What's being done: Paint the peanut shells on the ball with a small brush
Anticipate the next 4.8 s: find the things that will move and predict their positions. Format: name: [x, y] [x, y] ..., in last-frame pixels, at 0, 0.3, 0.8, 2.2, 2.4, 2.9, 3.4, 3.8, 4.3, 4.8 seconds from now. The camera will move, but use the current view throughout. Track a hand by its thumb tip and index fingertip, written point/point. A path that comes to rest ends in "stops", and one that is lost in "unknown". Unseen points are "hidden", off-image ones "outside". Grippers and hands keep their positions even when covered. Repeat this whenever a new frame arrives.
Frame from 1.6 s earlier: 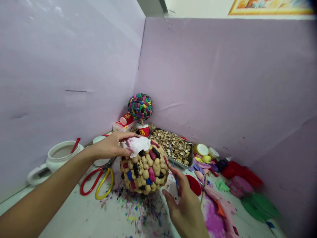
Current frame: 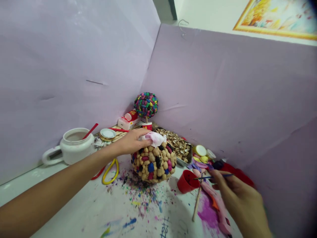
small blue paintbrush: [212, 177] [231, 179] [247, 173] [208, 171] [208, 173] [207, 172] [209, 173] [209, 172] [210, 172] [213, 175]
right hand: [213, 171]/[210, 177] [232, 171]/[226, 176] [268, 171]/[248, 171] [214, 172]/[206, 169] [213, 173]/[207, 174] [210, 172]/[204, 171] [212, 173]/[206, 174] [212, 173]/[206, 172] [214, 173]/[207, 172] [216, 175]/[210, 174]

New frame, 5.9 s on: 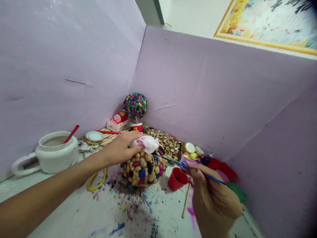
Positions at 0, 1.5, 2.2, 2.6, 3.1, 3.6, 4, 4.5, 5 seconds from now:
small blue paintbrush: [190, 169] [189, 173] [190, 172] [189, 173] [191, 173] [187, 175] [197, 171] stops
left hand: [144, 146]/[146, 141] [144, 145]/[146, 141] [143, 145]/[145, 140] [143, 144]/[145, 140] [143, 144]/[145, 140] [143, 143]/[145, 138] [142, 143]/[144, 136] stops
right hand: [192, 171]/[188, 168] [191, 172]/[185, 172] [191, 171]/[185, 172] [191, 172]/[184, 173] [192, 171]/[186, 174] [188, 173]/[182, 174] [200, 171]/[194, 172] [200, 174]/[194, 175] [200, 172]/[192, 173]

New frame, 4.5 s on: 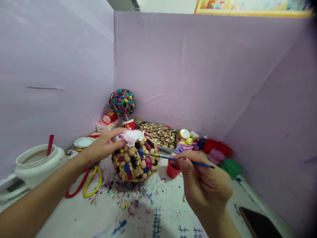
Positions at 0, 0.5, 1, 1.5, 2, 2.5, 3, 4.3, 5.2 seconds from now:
small blue paintbrush: [180, 161] [178, 162] [177, 163] [177, 164] [179, 159] [181, 161] [181, 161] [182, 161] [173, 168]
right hand: [182, 161]/[176, 163] [181, 160]/[174, 163] [179, 160]/[173, 164] [177, 161]/[172, 165] [184, 156]/[176, 161] [185, 162]/[175, 163] [186, 160]/[175, 162] [187, 161]/[175, 162] [176, 170]/[166, 171]

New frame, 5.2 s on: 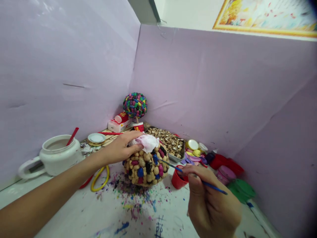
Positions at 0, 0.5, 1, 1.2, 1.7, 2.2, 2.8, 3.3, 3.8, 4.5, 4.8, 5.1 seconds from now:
small blue paintbrush: [190, 175] [192, 177] [189, 177] [186, 177] [192, 174] [192, 172] [196, 171] [193, 170] [191, 162] [194, 160] [194, 162] [190, 159]
right hand: [193, 177]/[183, 177] [190, 175]/[182, 177] [190, 175]/[181, 176] [186, 176]/[178, 178] [193, 172]/[185, 174] [196, 170]/[187, 172] [199, 169]/[189, 170] [198, 169]/[188, 170] [200, 154]/[193, 161] [206, 152]/[197, 158] [203, 154]/[195, 160] [201, 155]/[191, 159]

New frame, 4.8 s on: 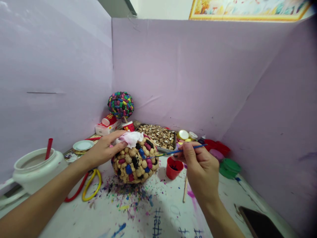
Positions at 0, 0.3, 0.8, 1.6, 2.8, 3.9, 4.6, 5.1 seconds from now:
small blue paintbrush: [176, 151] [172, 150] [178, 150] [171, 163] [183, 156] [176, 153] stops
right hand: [183, 142]/[178, 150] [181, 144]/[175, 149] [186, 142]/[179, 150] [171, 160]/[164, 163] [183, 148]/[185, 159] [180, 150]/[174, 152] [179, 150]/[174, 156] [180, 149]/[174, 157]

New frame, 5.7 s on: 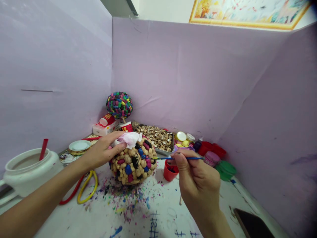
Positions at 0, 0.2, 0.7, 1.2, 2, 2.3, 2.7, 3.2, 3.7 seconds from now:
small blue paintbrush: [176, 159] [177, 158] [176, 159] [174, 160] [174, 163] [171, 164] [169, 167] [169, 169] [169, 171]
right hand: [178, 154]/[171, 159] [179, 155]/[173, 158] [176, 156]/[170, 159] [176, 157]/[170, 159] [175, 160]/[169, 162] [171, 161]/[164, 162] [169, 164]/[163, 166] [167, 165]/[162, 168] [166, 167]/[160, 170]

